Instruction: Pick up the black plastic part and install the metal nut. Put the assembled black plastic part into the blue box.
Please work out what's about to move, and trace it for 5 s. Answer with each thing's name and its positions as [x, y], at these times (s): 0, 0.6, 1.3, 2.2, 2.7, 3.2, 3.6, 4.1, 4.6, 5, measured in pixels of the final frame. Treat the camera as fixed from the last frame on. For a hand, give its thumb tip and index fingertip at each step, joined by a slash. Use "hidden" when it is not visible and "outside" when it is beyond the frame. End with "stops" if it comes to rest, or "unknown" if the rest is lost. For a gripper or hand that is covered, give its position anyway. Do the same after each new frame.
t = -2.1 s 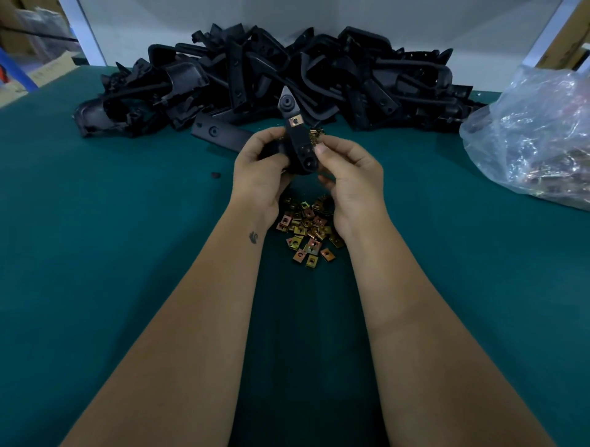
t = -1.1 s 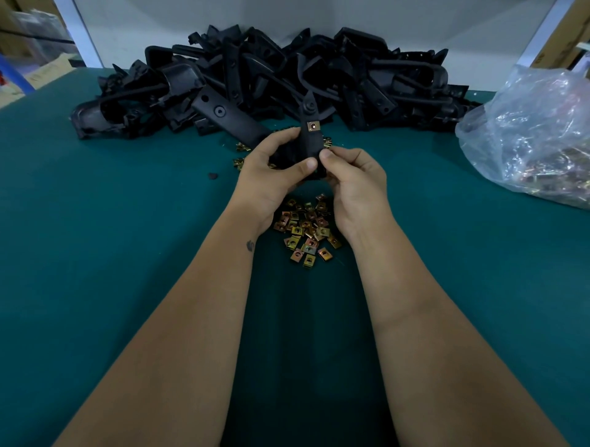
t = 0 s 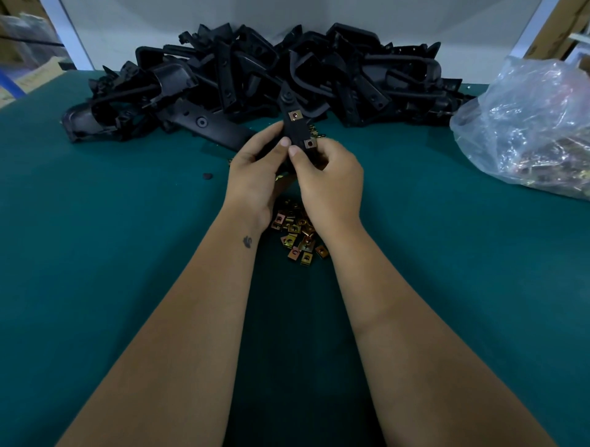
black angled plastic part: [275, 146] [276, 145] [455, 176] outside hidden hidden hidden hidden hidden hidden
black angled plastic part: hidden hidden hidden hidden hidden hidden hidden hidden [349, 76] [382, 73]
brass clip nut: [311, 144] [307, 142] [541, 157] outside hidden hidden hidden hidden hidden hidden
left hand: [287, 144]/[288, 129] [268, 144]/[249, 111] [426, 169]/[413, 166] outside outside [287, 179]/[311, 175] [275, 179]/[281, 176] [273, 163]/[290, 164] [274, 162]/[292, 165] [263, 153]/[282, 149]
right hand: [294, 143]/[296, 149] [294, 144]/[295, 147] [484, 172]/[494, 171] unknown

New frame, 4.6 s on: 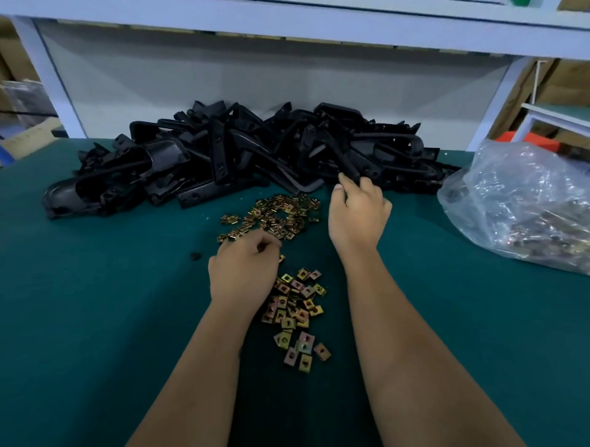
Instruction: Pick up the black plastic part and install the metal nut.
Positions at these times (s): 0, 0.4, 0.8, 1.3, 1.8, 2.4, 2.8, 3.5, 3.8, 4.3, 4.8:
black angled plastic part: [339, 155] [374, 162] [274, 164] [190, 203] [263, 204] [287, 197] [148, 219] [220, 219] [230, 220] [239, 218] [244, 218]
black angled plastic part: hidden [330, 272] [330, 272] [343, 230] [383, 237] stops
brass clip nut: hidden hidden hidden hidden hidden hidden hidden [268, 259] [283, 241] [307, 221] [308, 218]
left hand: [267, 241]/[286, 246] [255, 236]/[276, 233] [266, 215]/[268, 206] [217, 209]/[217, 208] [262, 229]/[274, 233] [298, 225]/[310, 211] [162, 216]/[174, 211] [246, 221]/[241, 229] [258, 223]/[259, 226] [266, 230]/[252, 222] [272, 218]/[282, 218]
right hand: [344, 183]/[344, 171] [383, 224]/[378, 209] [331, 220]/[308, 217] [321, 229]/[338, 196] [328, 216]/[326, 198] [324, 217]/[319, 220] [235, 343]/[265, 240] [271, 259]/[273, 253] [287, 239]/[280, 237] [306, 228]/[305, 207] [306, 223]/[305, 210]

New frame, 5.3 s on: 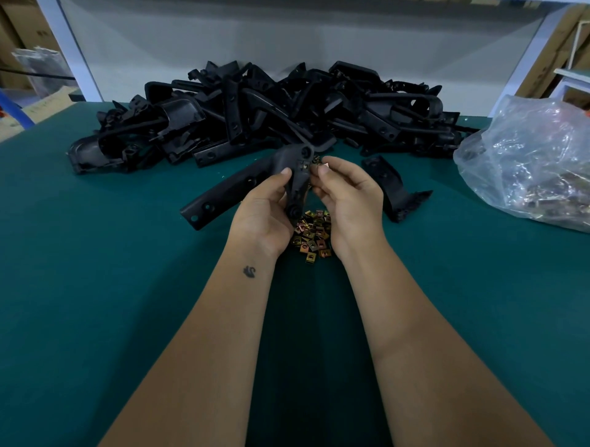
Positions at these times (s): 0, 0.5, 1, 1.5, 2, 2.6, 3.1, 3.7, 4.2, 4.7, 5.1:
black angled plastic part: [264, 171] [266, 171] [273, 167] [273, 166] [211, 174] [241, 167] [256, 163] [242, 161] [248, 161] [239, 158] [237, 158]
brass clip nut: [324, 166] [314, 166] [318, 166] [314, 164] [245, 143] [274, 142] [295, 152] [280, 144] [288, 150] [276, 142] [274, 140]
brass clip nut: hidden hidden hidden hidden hidden [306, 190] [302, 176] [299, 172] [302, 169] [299, 173] [297, 173]
left hand: [294, 175]/[304, 172] [296, 171]/[302, 170] [309, 169]/[317, 170] [305, 167]/[317, 168] [253, 166]/[252, 160] [276, 172]/[278, 168] [297, 182]/[287, 167] [296, 177]/[278, 168] [296, 174]/[284, 166] [292, 174]/[273, 161] [292, 172]/[272, 161]
right hand: [317, 173]/[319, 162] [312, 172]/[313, 164] [315, 168]/[323, 155] [313, 166]/[317, 156] [326, 198]/[315, 202] [305, 191]/[306, 182] [304, 181]/[303, 163] [301, 180]/[300, 162] [303, 178]/[302, 165] [298, 179]/[299, 173] [295, 179]/[297, 174]

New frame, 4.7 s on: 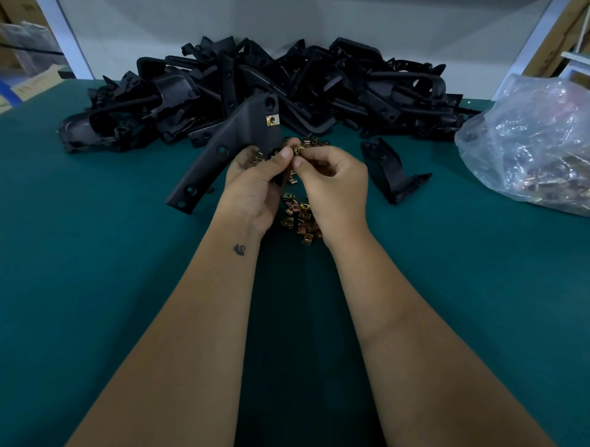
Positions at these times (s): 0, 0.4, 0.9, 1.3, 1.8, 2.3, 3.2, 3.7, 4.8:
black angled plastic part: [234, 136] [233, 136] [230, 132] [230, 132] [230, 134] [231, 138] [205, 149] [213, 149] [237, 144]
brass clip nut: [273, 120] [271, 118] [272, 122] [270, 120] [272, 120] [269, 121] [238, 125] [247, 126] [275, 132]
brass clip nut: hidden hidden hidden hidden hidden hidden hidden [303, 162] [328, 149]
left hand: [290, 153]/[270, 140] [289, 151]/[269, 140] [297, 151]/[288, 139] [296, 149]/[290, 138] [299, 148]/[293, 127] [298, 149]/[295, 128] [258, 146]/[252, 155] [264, 159]/[267, 154] [291, 154]/[289, 161]
right hand: [295, 159]/[296, 152] [292, 159]/[294, 153] [298, 157]/[298, 152] [297, 155]/[298, 151] [301, 154]/[301, 150] [303, 156]/[302, 152] [288, 184]/[296, 185] [303, 168]/[301, 154] [332, 153]/[330, 146]

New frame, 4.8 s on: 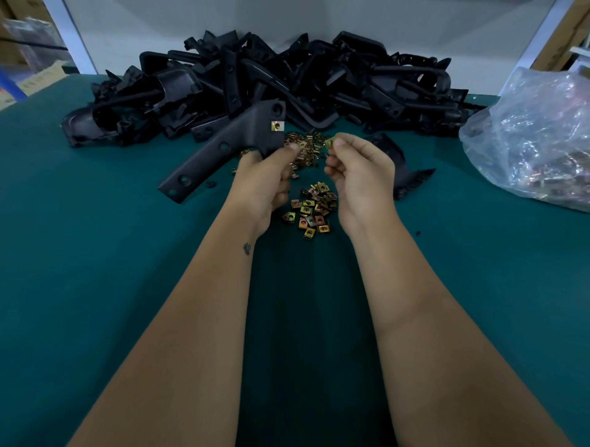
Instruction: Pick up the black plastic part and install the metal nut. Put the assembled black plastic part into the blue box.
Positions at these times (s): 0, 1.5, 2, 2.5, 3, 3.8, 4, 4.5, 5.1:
black angled plastic part: [239, 137] [271, 127] [272, 128] [278, 123] [281, 126] [267, 123] [298, 111] outside outside
brass clip nut: [277, 125] [304, 113] [304, 113] [307, 111] [315, 114] [295, 97] [305, 87] outside outside
brass clip nut: [330, 143] [312, 150] [310, 150] [314, 145] [313, 147] [299, 131] [304, 126] outside hidden
left hand: [293, 148]/[291, 155] [295, 150]/[306, 150] [295, 151]/[304, 150] [298, 150]/[311, 147] [306, 154]/[320, 149] [289, 139]/[302, 137] [292, 132]/[308, 137] outside outside
right hand: [335, 147]/[332, 140] [315, 161]/[313, 145] [310, 156]/[308, 144] [313, 149]/[326, 138] [310, 153]/[332, 150] [303, 144]/[316, 103] [337, 148]/[352, 102] [547, 141]/[536, 160] outside

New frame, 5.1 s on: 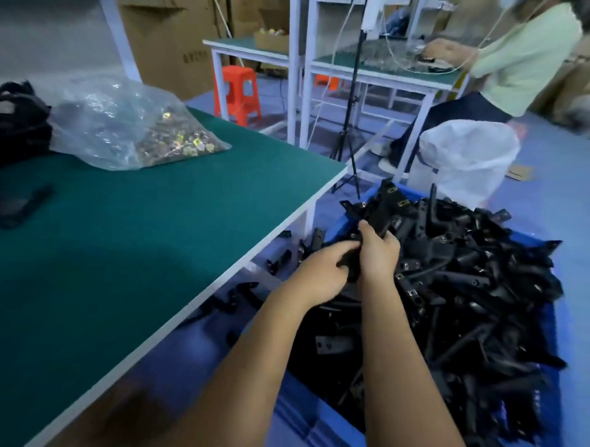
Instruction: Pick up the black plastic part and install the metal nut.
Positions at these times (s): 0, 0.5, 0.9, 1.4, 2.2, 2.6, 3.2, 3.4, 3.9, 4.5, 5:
black angled plastic part: [375, 218] [397, 250] hidden hidden hidden hidden hidden hidden hidden hidden hidden
black angled plastic part: [17, 208] [17, 208] [17, 208] outside outside outside outside outside outside outside outside
left hand: [343, 265]/[364, 240] [322, 259]/[338, 258] [163, 196]/[182, 189] outside outside outside outside outside outside outside outside
right hand: [362, 221]/[358, 226] [395, 247]/[420, 244] [202, 167]/[201, 147] outside/[8, 199] outside outside outside outside outside outside outside

